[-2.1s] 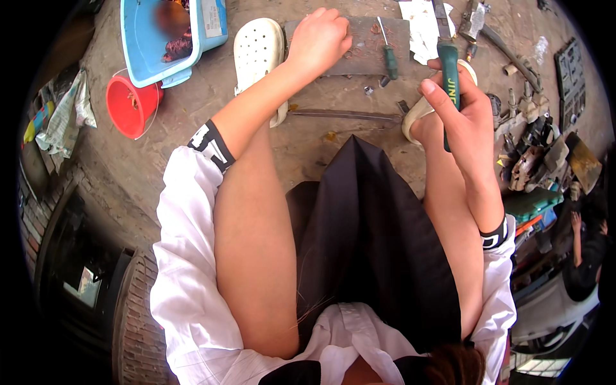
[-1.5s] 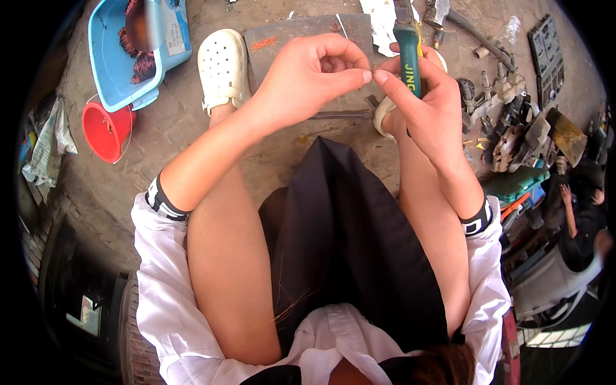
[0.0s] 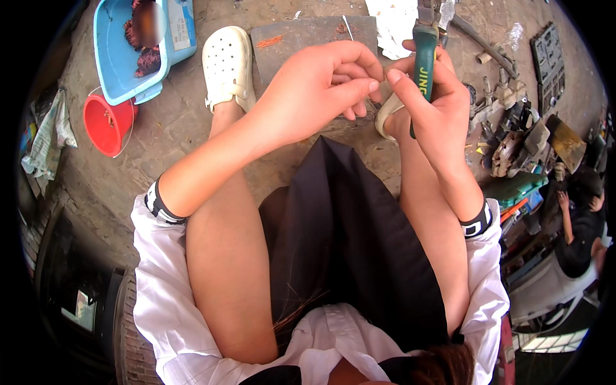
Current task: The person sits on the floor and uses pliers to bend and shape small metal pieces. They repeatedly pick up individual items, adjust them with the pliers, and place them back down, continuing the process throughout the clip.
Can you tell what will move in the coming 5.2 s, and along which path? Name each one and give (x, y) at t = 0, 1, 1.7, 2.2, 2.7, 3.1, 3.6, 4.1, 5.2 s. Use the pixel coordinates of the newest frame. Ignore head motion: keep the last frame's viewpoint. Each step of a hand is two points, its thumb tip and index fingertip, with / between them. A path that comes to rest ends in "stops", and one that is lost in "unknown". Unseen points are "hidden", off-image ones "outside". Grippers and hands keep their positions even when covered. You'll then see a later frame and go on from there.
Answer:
green and yellow pliers: (425, 42) (392, 83) (386, 89) (381, 91) (397, 86) (388, 93) (384, 95) (385, 97) (396, 109)
small copper wire piece: (383, 76) (324, 14) (327, 18) (331, 29) (328, 16) (323, 17) (315, 20) (316, 24) (326, 39)
left hand: (373, 84)/(377, 81) (319, 21)/(320, 26) (319, 20)/(319, 30) (331, 36)/(323, 46) (318, 18)/(330, 23) (314, 23)/(327, 23) (301, 23)/(313, 32) (302, 27)/(310, 38) (311, 39)/(314, 55)
right hand: (391, 76)/(394, 70) (386, 118)/(380, 110) (376, 130)/(380, 124) (378, 129)/(377, 136) (385, 129)/(399, 132) (379, 129)/(390, 128) (373, 139)/(389, 134) (375, 140)/(390, 138) (388, 154)/(401, 153)

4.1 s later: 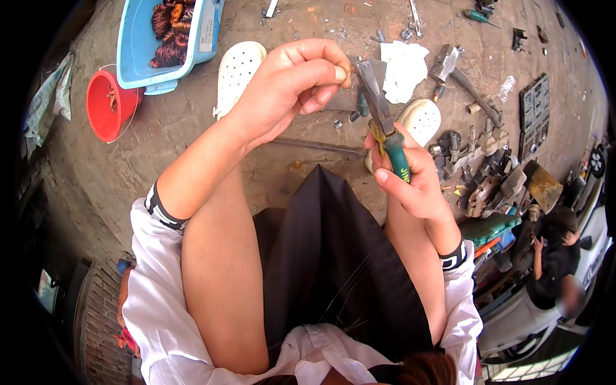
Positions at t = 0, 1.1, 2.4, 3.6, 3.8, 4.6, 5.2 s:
green and yellow pliers: (390, 140) (398, 152) (388, 148) (379, 152) (375, 158) (379, 144) (419, 100)
small copper wire piece: (352, 67) (363, 86) (347, 67) (345, 69) (340, 73) (314, 42) (394, 124)
left hand: (340, 67)/(344, 78) (350, 82)/(349, 96) (335, 55)/(355, 61) (340, 59)/(353, 62) (343, 55)/(355, 59) (306, 31)/(321, 34) (392, 117)/(398, 119)
right hand: (375, 176)/(388, 176) (385, 189)/(396, 190) (376, 189)/(388, 188) (365, 193)/(385, 196) (366, 198)/(388, 201) (363, 187)/(373, 188) (389, 134)/(379, 138)

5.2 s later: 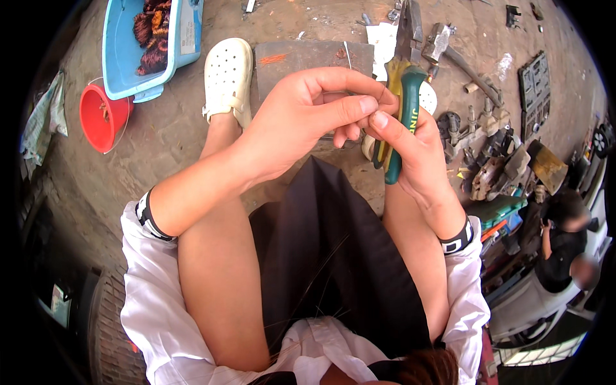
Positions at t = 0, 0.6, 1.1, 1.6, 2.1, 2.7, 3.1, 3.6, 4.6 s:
green and yellow pliers: (405, 79) (434, 82) (433, 81) (391, 123) (386, 126) (385, 131) (381, 130) (452, 95) (464, 104)
small copper wire piece: (379, 107) (379, 108) (379, 99) (334, 45) (329, 61) (337, 64) (330, 64) (375, 117) (391, 128)
left hand: (375, 99)/(384, 100) (371, 112)/(375, 111) (364, 104)/(369, 99) (323, 64)/(331, 55) (317, 70)/(317, 63) (329, 72)/(328, 74) (323, 74)/(317, 75) (364, 120)/(363, 121) (378, 128)/(379, 138)
right hand: (375, 118)/(366, 122) (385, 109)/(384, 98) (391, 115)/(387, 107) (379, 152)/(369, 126) (378, 149)/(371, 126) (376, 179)/(387, 183) (363, 161)/(384, 164) (426, 111)/(416, 105) (395, 128)/(401, 117)

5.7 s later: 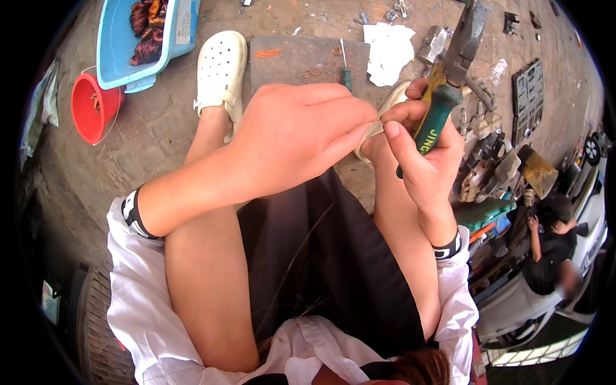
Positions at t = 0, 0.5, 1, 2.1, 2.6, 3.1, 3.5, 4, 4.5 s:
green and yellow pliers: (445, 92) (429, 86) (449, 94) (429, 85) (429, 86) (446, 91) (441, 99) (430, 85) (427, 91)
small copper wire piece: (380, 119) (380, 126) (384, 127) (387, 134) (384, 135) (383, 129) (383, 136) (376, 123) (373, 125)
left hand: (350, 122)/(367, 111) (358, 122)/(369, 112) (362, 124)/(376, 111) (359, 127)/(380, 121) (356, 107)/(377, 97) (366, 136)/(372, 124) (366, 143)/(371, 133) (357, 125)/(364, 115) (357, 135)/(356, 127)
right hand: (385, 129)/(389, 115) (386, 136)/(382, 124) (385, 136)/(390, 126) (386, 140)/(384, 123) (386, 140)/(383, 127) (386, 133)/(391, 126) (390, 139)/(393, 130) (388, 130)/(384, 122) (381, 132)/(388, 122)

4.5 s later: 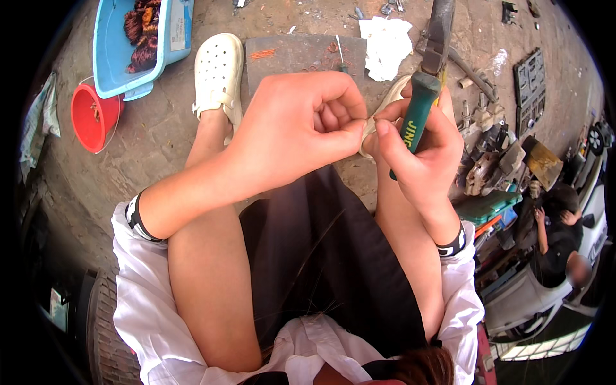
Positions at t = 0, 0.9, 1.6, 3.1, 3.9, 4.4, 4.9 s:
green and yellow pliers: (425, 85) (423, 76) (429, 78) (452, 89) (432, 90) (414, 83) (413, 84)
small copper wire piece: (371, 122) (377, 125) (377, 120) (379, 112) (369, 124) (365, 130) (373, 128)
left hand: (354, 132)/(353, 124) (351, 129)/(356, 119) (349, 128)/(361, 117) (361, 112)/(369, 105) (359, 107)/(361, 116) (360, 117)/(365, 125) (349, 125)/(366, 115)
right hand: (379, 129)/(386, 118) (385, 125)/(381, 124) (387, 123)/(381, 115) (382, 130)/(391, 119) (374, 140)/(382, 133) (368, 139)/(374, 133) (375, 142)/(382, 135)

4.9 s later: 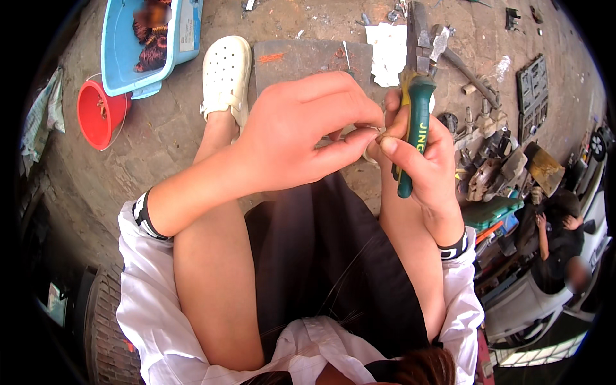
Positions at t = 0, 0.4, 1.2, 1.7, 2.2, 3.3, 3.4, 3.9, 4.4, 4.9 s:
green and yellow pliers: (418, 90) (418, 91) (421, 87) (415, 88) (415, 88) (449, 88) (450, 86) (460, 90) (408, 99) (368, 118)
small copper wire piece: (379, 133) (371, 140) (373, 135) (379, 133) (385, 140) (386, 130) (389, 130) (376, 113) (348, 67) (320, 51)
left hand: (357, 130)/(373, 120) (357, 132)/(366, 123) (350, 125)/(364, 127) (353, 125)/(368, 119) (366, 134)/(384, 120) (375, 130)/(379, 134) (379, 130)/(382, 135) (370, 119)/(370, 123) (340, 70)/(346, 65) (315, 59)/(316, 53)
right hand: (381, 146)/(387, 140) (374, 153)/(380, 148) (379, 147)/(384, 140) (384, 146)/(390, 144) (395, 141)/(393, 140) (394, 129)/(395, 122) (397, 126)/(395, 121) (432, 106)/(427, 103) (386, 149)/(382, 138) (364, 158)/(368, 145)

